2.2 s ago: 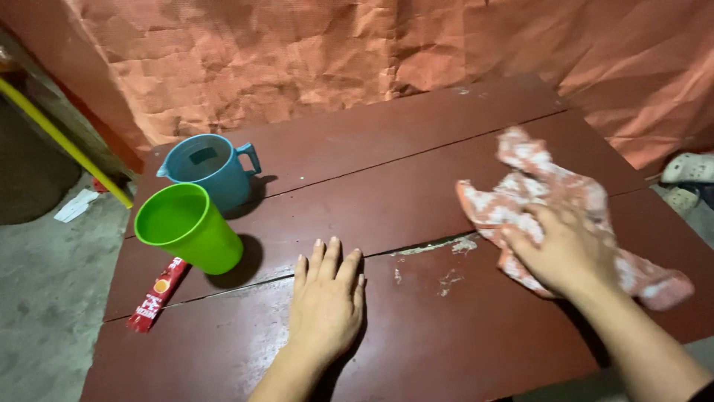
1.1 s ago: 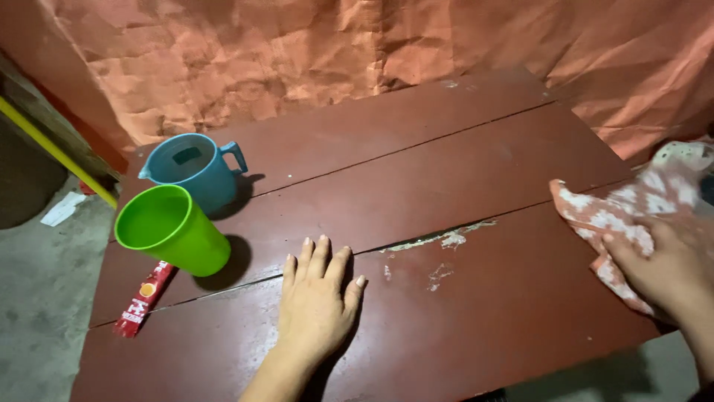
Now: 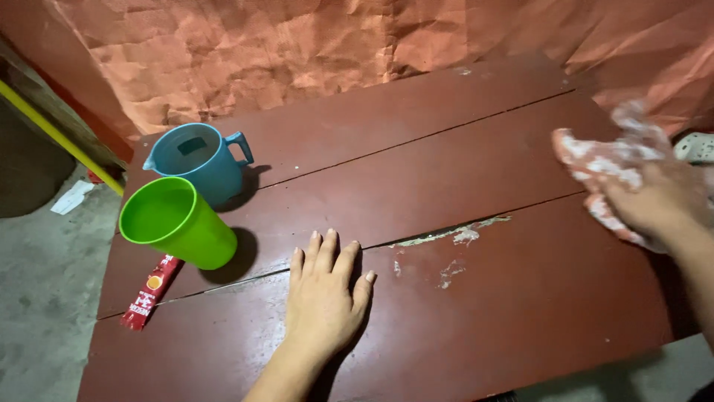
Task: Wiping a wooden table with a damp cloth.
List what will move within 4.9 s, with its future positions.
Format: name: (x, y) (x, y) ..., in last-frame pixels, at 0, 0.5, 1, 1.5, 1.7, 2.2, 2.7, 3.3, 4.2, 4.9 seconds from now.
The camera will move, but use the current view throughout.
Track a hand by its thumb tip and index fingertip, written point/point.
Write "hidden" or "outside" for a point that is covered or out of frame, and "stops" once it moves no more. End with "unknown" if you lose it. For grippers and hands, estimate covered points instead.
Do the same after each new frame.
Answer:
orange and white floral cloth: (620, 170) (521, 177) (438, 178) (596, 202) (507, 211) (425, 186) (342, 120) (443, 124) (392, 145) (373, 148)
left hand: (369, 277)/(351, 243) (369, 273)/(348, 241) (361, 267)/(336, 235) (360, 272)/(341, 240) (393, 300)/(376, 260) (467, 273)/(454, 222) (379, 147)/(364, 131) (461, 170)/(462, 159) (416, 203)/(410, 181) (392, 208)/(383, 179)
right hand: (602, 180)/(649, 165) (459, 194)/(488, 156) (410, 212)/(417, 178) (537, 211)/(568, 184) (461, 241)/(483, 206) (535, 171)/(531, 160) (467, 206)/(487, 179) (465, 205)/(483, 178) (466, 209)/(483, 178) (470, 208)/(489, 179)

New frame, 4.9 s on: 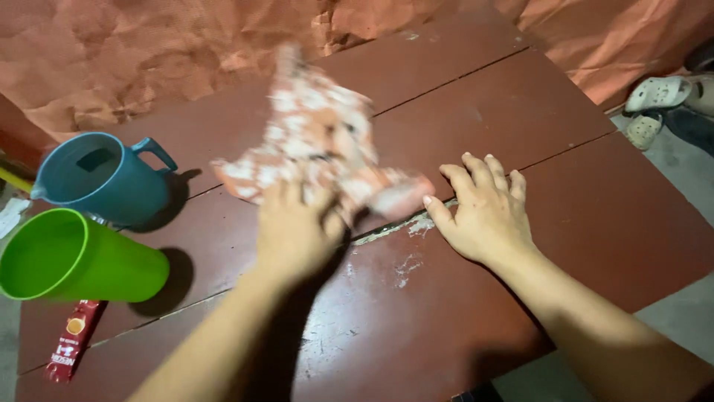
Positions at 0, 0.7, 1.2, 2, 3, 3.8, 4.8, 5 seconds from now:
orange and white floral cloth: (315, 145) (284, 163) (390, 263) (574, 165) (564, 157) (441, 188) (482, 232) (622, 189)
left hand: (342, 212)/(331, 180) (312, 227)/(303, 196) (390, 374)/(397, 329) (380, 316)/(348, 267) (382, 285)/(356, 241) (378, 281)/(345, 236) (374, 282)/(344, 237) (372, 282)/(341, 238)
right hand: (431, 203)/(449, 167) (448, 196)/(453, 171) (484, 159)/(468, 161) (521, 183)/(550, 145) (516, 179)/(547, 142) (405, 237)/(413, 186) (454, 287)/(466, 234) (595, 209)/(631, 188)

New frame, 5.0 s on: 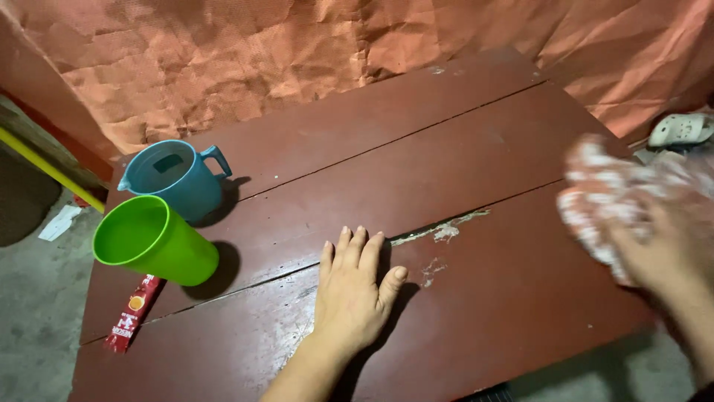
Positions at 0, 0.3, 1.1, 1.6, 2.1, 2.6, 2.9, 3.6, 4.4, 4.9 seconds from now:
orange and white floral cloth: (630, 203) (619, 222) (639, 213) (490, 200) (485, 196) (537, 225) (543, 224) (543, 228) (542, 227) (537, 229)
left hand: (402, 267)/(374, 231) (405, 268)/(382, 236) (400, 267)/(375, 231) (395, 266)/(370, 231) (394, 258)/(363, 223) (381, 273)/(354, 229) stops
right hand: (605, 221)/(639, 203) (573, 239)/(610, 208) (610, 234)/(640, 211) (441, 244)/(454, 194) (459, 234)/(475, 185) (515, 287)/(530, 239) (517, 286)/(533, 240) stops

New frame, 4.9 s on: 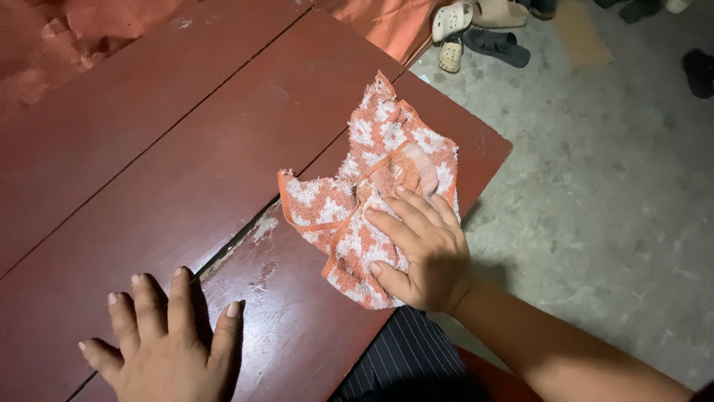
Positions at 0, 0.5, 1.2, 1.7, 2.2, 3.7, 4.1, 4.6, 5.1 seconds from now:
orange and white floral cloth: (373, 195) (371, 196) (372, 197) (373, 198) (379, 190) (323, 238) (328, 249) (327, 220) (231, 300)
left hand: (234, 305)/(174, 269) (235, 306)/(176, 270) (235, 305)/(175, 268) (237, 303)/(178, 268) (233, 300)/(181, 266) (233, 298)/(182, 263) (230, 300)/(188, 263) (205, 307)/(180, 272) (162, 273)/(159, 242)
right hand: (375, 267)/(373, 214) (374, 264)/(371, 212) (374, 266)/(372, 213) (377, 266)/(374, 214) (363, 259)/(365, 201) (385, 184)/(346, 188) (395, 171)/(347, 180) (388, 167)/(353, 162) (292, 280)/(276, 248)

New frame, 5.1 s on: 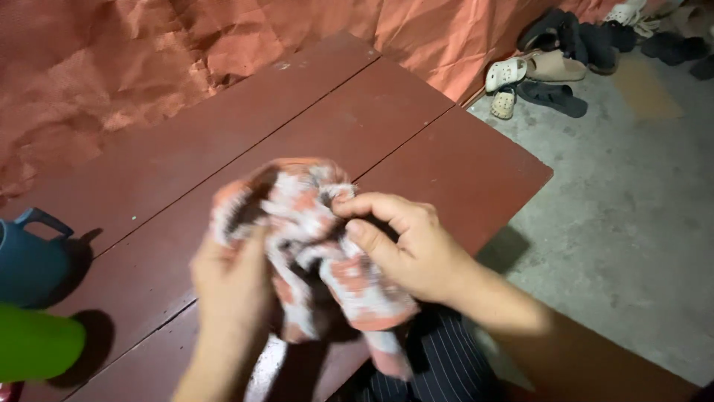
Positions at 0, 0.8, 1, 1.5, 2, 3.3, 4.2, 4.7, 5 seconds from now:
orange and white floral cloth: (307, 246) (273, 178) (229, 172) (312, 160) (196, 137) (197, 144) (200, 142) (207, 142) (209, 137)
left hand: (262, 223)/(260, 205) (318, 212)/(300, 174) (281, 188)/(261, 167) (345, 197)/(337, 163) (243, 149)/(201, 109) (217, 165)/(204, 137) (219, 165)/(205, 139) (221, 165)/(208, 140) (219, 159)/(205, 138)
right hand: (354, 227)/(344, 207) (391, 226)/(399, 191) (392, 226)/(399, 191) (390, 227)/(397, 191) (388, 229)/(397, 192) (388, 230)/(396, 194) (391, 230)/(398, 193) (394, 226)/(401, 189) (394, 225)/(402, 189)

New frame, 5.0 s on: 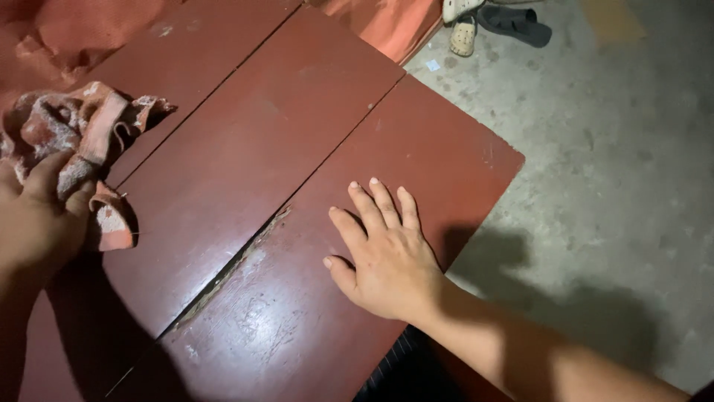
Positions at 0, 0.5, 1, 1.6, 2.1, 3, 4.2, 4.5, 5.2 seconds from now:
orange and white floral cloth: (65, 154) (72, 149) (80, 204) (99, 224) stops
left hand: (89, 182)/(59, 155) (89, 185)/(59, 158) (140, 236)/(115, 195) (169, 258)/(147, 217) stops

